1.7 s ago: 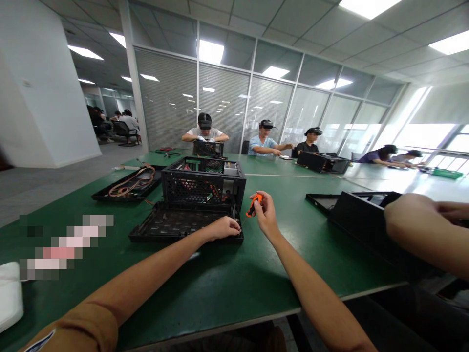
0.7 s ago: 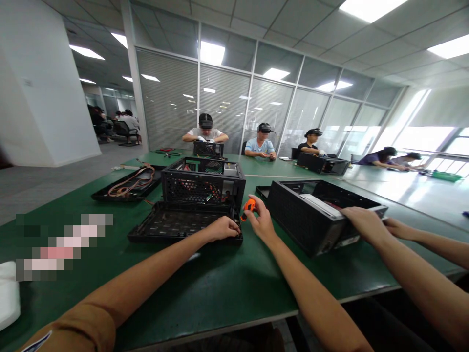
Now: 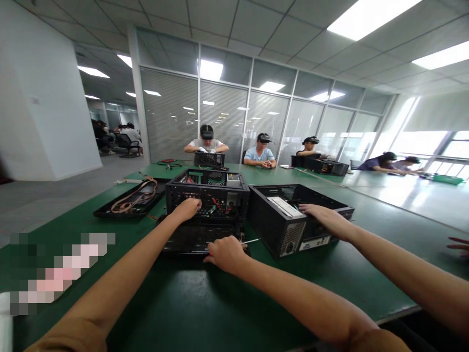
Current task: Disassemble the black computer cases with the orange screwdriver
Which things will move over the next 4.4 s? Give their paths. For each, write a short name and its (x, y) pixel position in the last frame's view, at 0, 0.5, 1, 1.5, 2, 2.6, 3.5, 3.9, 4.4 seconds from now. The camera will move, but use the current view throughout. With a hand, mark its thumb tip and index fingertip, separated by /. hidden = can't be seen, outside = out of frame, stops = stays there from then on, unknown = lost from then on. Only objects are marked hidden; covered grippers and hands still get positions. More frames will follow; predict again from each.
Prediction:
orange screwdriver: (238, 245) (243, 222) (240, 211) (238, 202) (226, 200) (213, 196) (235, 204) (255, 211) (255, 243)
black computer case with perforated front: (207, 198) (210, 179) (210, 171) (201, 167) (203, 165) (205, 162) (192, 169) stops
black slotted front panel: (199, 240) (205, 212) (207, 199) (205, 193) (207, 186) (210, 179) (203, 182) stops
black computer case with green front label: (299, 217) (299, 217) (299, 217) (299, 217) (299, 217) (299, 217) (289, 225) (283, 230) (287, 231)
left hand: (198, 207)/(200, 210) (203, 184)/(204, 185) (201, 176)/(201, 177) (197, 172)/(197, 174) (184, 176)/(184, 177) (195, 182)/(195, 183) (204, 207)/(207, 207) (208, 203)/(212, 202) (258, 202)/(260, 206)
right hand: (205, 260)/(214, 251) (220, 223)/(225, 220) (220, 210)/(225, 208) (221, 201)/(226, 199) unknown

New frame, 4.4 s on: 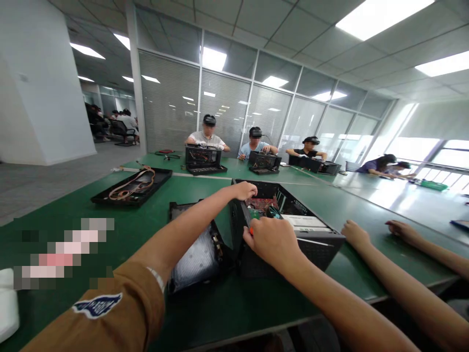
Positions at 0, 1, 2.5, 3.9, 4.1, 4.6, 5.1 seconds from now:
orange screwdriver: (253, 231) (256, 190) (254, 204) (239, 208) (240, 206) (241, 206) (237, 207)
black computer case with green front label: (282, 223) (207, 194) (206, 190) stops
plain black front panel: (194, 249) (194, 249) (175, 226) stops
right hand: (245, 227)/(256, 232) (252, 195)/(254, 188) (251, 202)/(252, 201) (236, 212)/(241, 195) (238, 211)/(242, 195) (241, 210)/(243, 195) (241, 211)/(237, 199)

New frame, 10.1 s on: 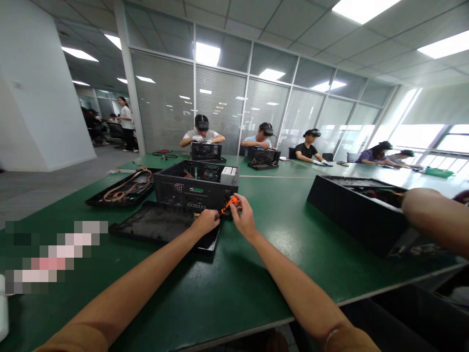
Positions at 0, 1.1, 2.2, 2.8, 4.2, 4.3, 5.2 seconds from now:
orange screwdriver: (232, 202) (231, 202) (230, 203) (231, 206) (232, 205) (231, 203) (241, 236)
left hand: (217, 220)/(218, 221) (218, 221)/(219, 222) (218, 221)/(218, 222) (216, 221)/(218, 221) (216, 221)/(218, 221) (216, 222)/(218, 221) (201, 207)/(203, 208)
right hand: (233, 206)/(234, 195) (232, 207)/(232, 196) (229, 208)/(232, 193) (229, 209)/(229, 197) (231, 208)/(232, 194) (231, 207)/(233, 193) (205, 241)/(205, 231)

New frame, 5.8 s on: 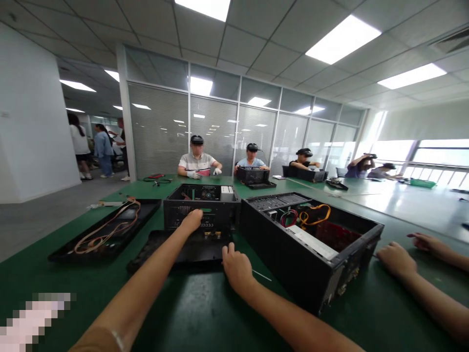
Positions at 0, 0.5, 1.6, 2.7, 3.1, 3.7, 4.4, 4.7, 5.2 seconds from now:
orange screwdriver: (255, 273) (229, 242) hidden (327, 312) (354, 306) (290, 242) (269, 234) (261, 198) (282, 209)
black computer case with green front label: (202, 207) (206, 197) (203, 173) stops
plain black front panel: (183, 252) (197, 227) (212, 185) stops
large black computer case with red motherboard and yellow cables: (308, 244) (308, 244) (311, 237) (294, 276) (271, 261) (243, 211) (242, 206) (240, 206) (250, 208)
black panel with beige cables: (108, 231) (108, 231) (108, 231) (108, 231) (108, 231) (108, 231) (111, 229) (119, 227) (119, 227)
left hand: (199, 218)/(202, 219) (208, 214)/(209, 215) (200, 242)/(200, 243) (234, 227)/(228, 240) (225, 217)/(221, 230) (179, 220)/(177, 225) (158, 226)/(154, 230) (208, 212)/(214, 217) (210, 211)/(211, 207)
right hand: (226, 262)/(225, 258) (207, 235)/(211, 236) (238, 201)/(245, 198) outside (337, 325)/(340, 283) (258, 223)/(269, 219) (245, 226)/(256, 223) (253, 210)/(260, 197) (252, 214)/(261, 208)

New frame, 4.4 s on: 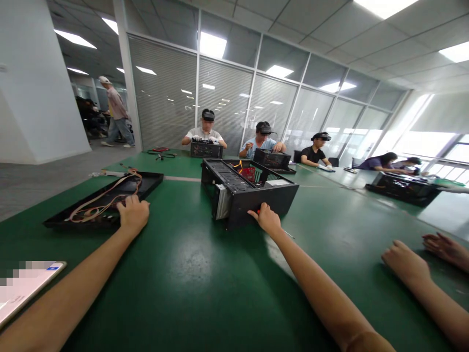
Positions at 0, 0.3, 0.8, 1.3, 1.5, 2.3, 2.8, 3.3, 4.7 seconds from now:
orange screwdriver: (277, 225) (272, 184) (298, 201) (294, 208) (291, 208) (291, 209) (281, 197) (272, 188) hidden
large black computer case with red motherboard and yellow cables: (248, 191) (247, 190) (260, 192) (265, 193) (263, 194) (265, 192) (262, 186) (252, 178) (227, 166)
black panel with beige cables: (106, 201) (114, 200) (114, 200) (114, 200) (114, 200) (114, 200) (114, 200) (114, 200) (126, 207)
left hand: (154, 204)/(151, 208) (210, 195)/(216, 200) (212, 194)/(214, 189) (249, 182)/(242, 182) (248, 179)/(241, 179) (268, 185)/(264, 188) (262, 179)/(257, 180) (253, 173)/(251, 175) (166, 205)/(162, 210)
right hand: (251, 213)/(263, 211) (262, 198)/(271, 184) (260, 203)/(271, 196) (259, 200)/(271, 194) (257, 197)/(269, 192) (257, 200)/(270, 194) (253, 187)/(264, 184) (247, 180)/(256, 176) (228, 187)/(230, 184)

